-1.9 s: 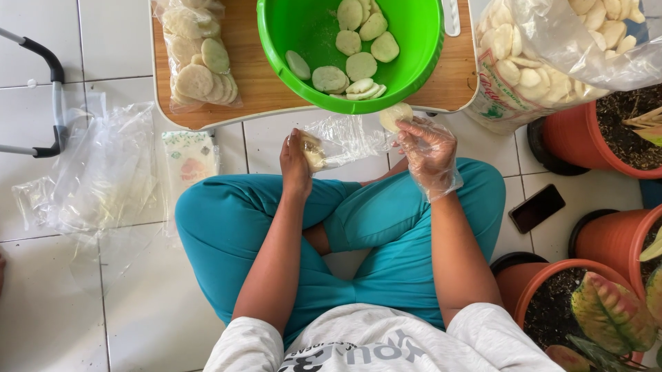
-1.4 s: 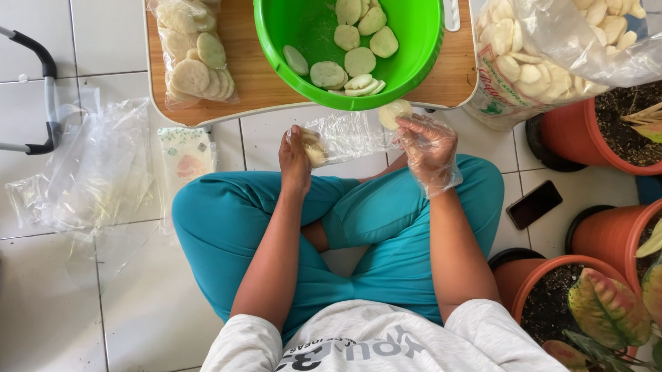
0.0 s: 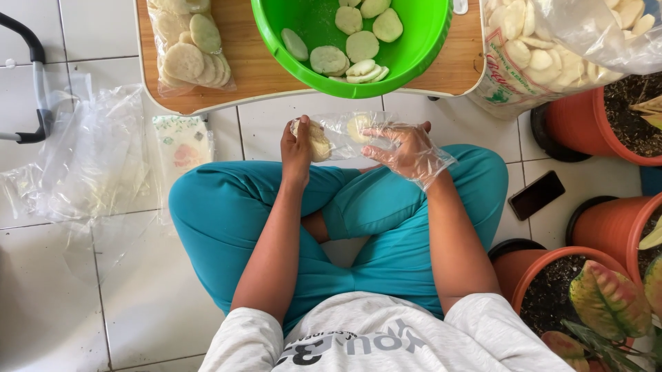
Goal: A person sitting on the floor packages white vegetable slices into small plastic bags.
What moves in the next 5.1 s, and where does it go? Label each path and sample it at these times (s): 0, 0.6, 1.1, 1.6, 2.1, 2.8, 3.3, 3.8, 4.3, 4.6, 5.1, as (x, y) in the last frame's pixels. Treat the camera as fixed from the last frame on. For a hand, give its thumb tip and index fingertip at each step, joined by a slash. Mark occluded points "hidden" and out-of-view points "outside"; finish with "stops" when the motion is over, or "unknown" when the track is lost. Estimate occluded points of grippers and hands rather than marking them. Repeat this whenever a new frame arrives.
small clear plastic bag of white slices: (333, 137) (338, 146) (336, 136) (338, 137) (339, 137) (334, 138) (342, 144) (340, 144) (338, 151) (338, 148) (343, 134)
round white slice: (361, 128) (343, 142) (352, 130) (353, 129) (350, 131) (337, 131) (342, 144) hidden hidden hidden hidden
left hand: (300, 118)/(308, 122) (307, 122)/(326, 125) (293, 120)/(309, 122) (314, 128)/(314, 119) (327, 128)/(322, 122) (328, 130)/(318, 122) (341, 138)/(338, 126) (335, 132)/(335, 128) (337, 134)/(337, 134) (321, 127)/(325, 116) (337, 134)/(324, 114)
right hand: (360, 148)/(365, 137) (368, 161)/(358, 156) (367, 134)/(365, 131) (355, 136)/(369, 127) (359, 129)/(371, 125) (338, 146)/(348, 128) (356, 138)/(354, 131) (340, 153)/(344, 141) (387, 125)/(350, 146) (339, 150)/(344, 135) (361, 130)/(367, 122)

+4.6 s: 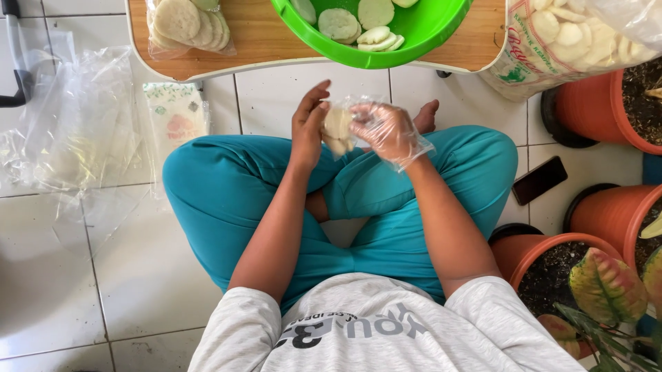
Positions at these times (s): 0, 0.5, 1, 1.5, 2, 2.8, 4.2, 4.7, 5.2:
small clear plastic bag of white slices: (343, 126) (349, 111) (347, 118) (354, 118) (353, 122) (351, 114) (363, 115) (363, 113) (371, 171)
left hand: (326, 102)/(331, 90) (343, 112)/(329, 88) (334, 110)/(322, 91) (339, 103)/(349, 102) (344, 107)/(347, 107) (341, 104)/(339, 97) (336, 100)/(330, 96) (332, 101)/(329, 88) (358, 113)/(382, 140)
right hand: (345, 129)/(351, 112) (369, 108)/(376, 99) (355, 116)/(364, 111) (363, 117)/(371, 115) (443, 98)/(373, 107) (361, 111)/(368, 102) (425, 97)/(421, 89) (421, 103)/(424, 91) (396, 139)/(383, 135)

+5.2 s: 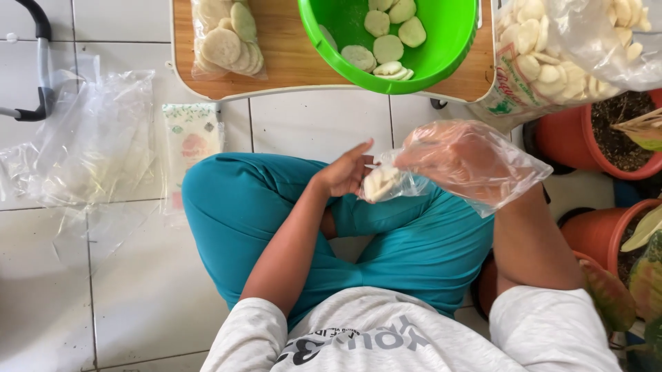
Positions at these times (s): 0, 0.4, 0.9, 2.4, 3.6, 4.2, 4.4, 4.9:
small clear plastic bag of white slices: (391, 180) (385, 162) (369, 146) (358, 139) (361, 134) (365, 134) (360, 133) (357, 132)
oval white slice: hidden hidden hidden (435, 100) (427, 122) (400, 131) (394, 124) (372, 135)
left hand: (364, 137)/(383, 162) (361, 140)/(373, 145) (345, 128)/(361, 128) (327, 120)/(329, 122) (332, 116)/(326, 118) (331, 118)/(325, 118) (327, 118)/(324, 120) (325, 119)/(323, 120)
right hand: (414, 153)/(402, 149) (424, 99)/(416, 74) (394, 21)/outside (450, 101)/(437, 94) (442, 119)/(435, 124) (404, 142)/(402, 135) (394, 135)/(399, 125) (394, 137)/(393, 117)

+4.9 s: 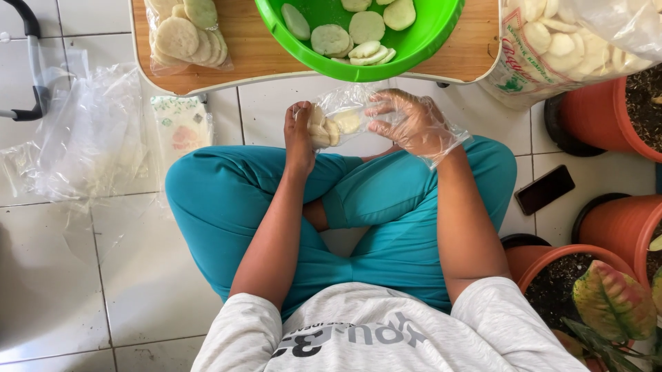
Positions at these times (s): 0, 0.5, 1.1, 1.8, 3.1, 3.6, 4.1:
small clear plastic bag of white slices: (336, 118) (339, 122) (337, 130) (334, 130) (338, 116) (362, 122) (353, 137)
oval white slice: (346, 121) (352, 119) (340, 137) (337, 138) hidden hidden hidden
left hand: (303, 104)/(304, 104) (309, 104)/(316, 102) (303, 105)/(314, 109) (295, 107)/(309, 107) (331, 120)/(317, 100) (329, 126)/(335, 103) (306, 109)/(329, 112)
right hand: (370, 123)/(370, 100) (362, 135)/(370, 117) (379, 112)/(358, 129) (423, 101)/(362, 118) (368, 124)/(385, 133) (442, 105)/(456, 98) outside/(382, 0)

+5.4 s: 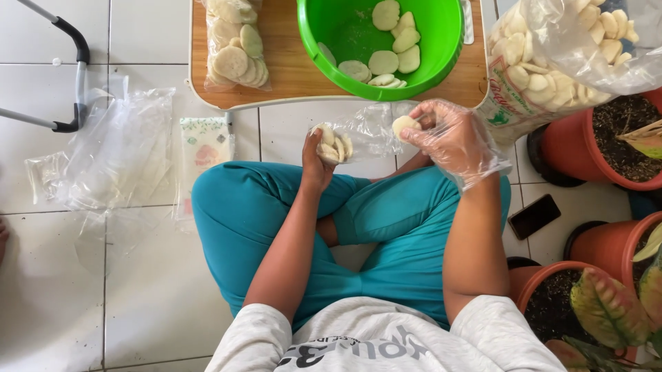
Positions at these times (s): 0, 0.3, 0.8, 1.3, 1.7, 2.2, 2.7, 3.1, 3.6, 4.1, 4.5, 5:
small round white slice: (407, 128) (393, 136) (373, 140) (354, 133) (357, 130) hidden hidden hidden hidden hidden hidden hidden
left hand: (316, 129)/(323, 131) (324, 131)/(324, 126) (332, 133)/(329, 126) (340, 138)/(325, 124) (331, 135)/(328, 123) (332, 133)/(329, 125) (328, 132)/(338, 129) (338, 137)/(335, 131) (339, 139)/(324, 129) (340, 144)/(324, 129) (345, 147)/(335, 133) (331, 140)/(324, 130)
right hand: (404, 136)/(413, 120) (393, 137)/(402, 130) (376, 141)/(386, 139) (369, 136)/(364, 133) (358, 144)/(367, 125) (362, 133)/(367, 131) (357, 141)/(361, 134) (363, 133)/(365, 131) (359, 138)/(364, 132) (350, 150)/(356, 138) (353, 146)/(356, 139) (352, 149)/(359, 145)

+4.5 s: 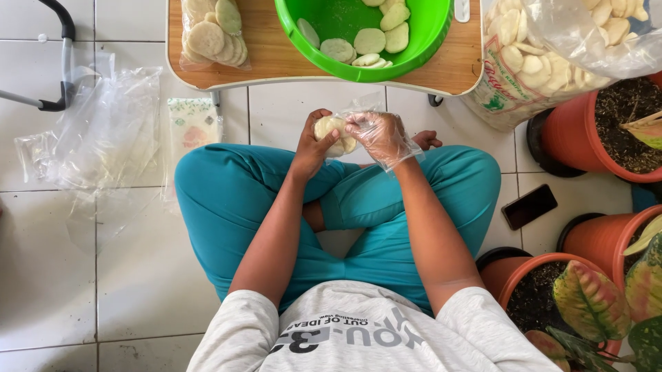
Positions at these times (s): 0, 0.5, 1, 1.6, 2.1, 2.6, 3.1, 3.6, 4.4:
small clear plastic bag of white slices: (340, 131) (337, 129) (340, 139) (342, 141) (344, 123) (336, 121) stops
left hand: (337, 129)/(327, 113) (322, 120)/(316, 110) (327, 126)/(321, 111) (329, 127)/(327, 113) (318, 115)/(319, 105) (302, 114)/(320, 107) stops
right hand: (345, 127)/(348, 120) (343, 130)/(350, 126) (347, 156)/(354, 139) (339, 156)/(347, 140) (376, 132)/(376, 128) (383, 31)/(382, 14) (374, 31)/(375, 25) (372, 6)/(382, 27) (382, 5)/(393, 9)

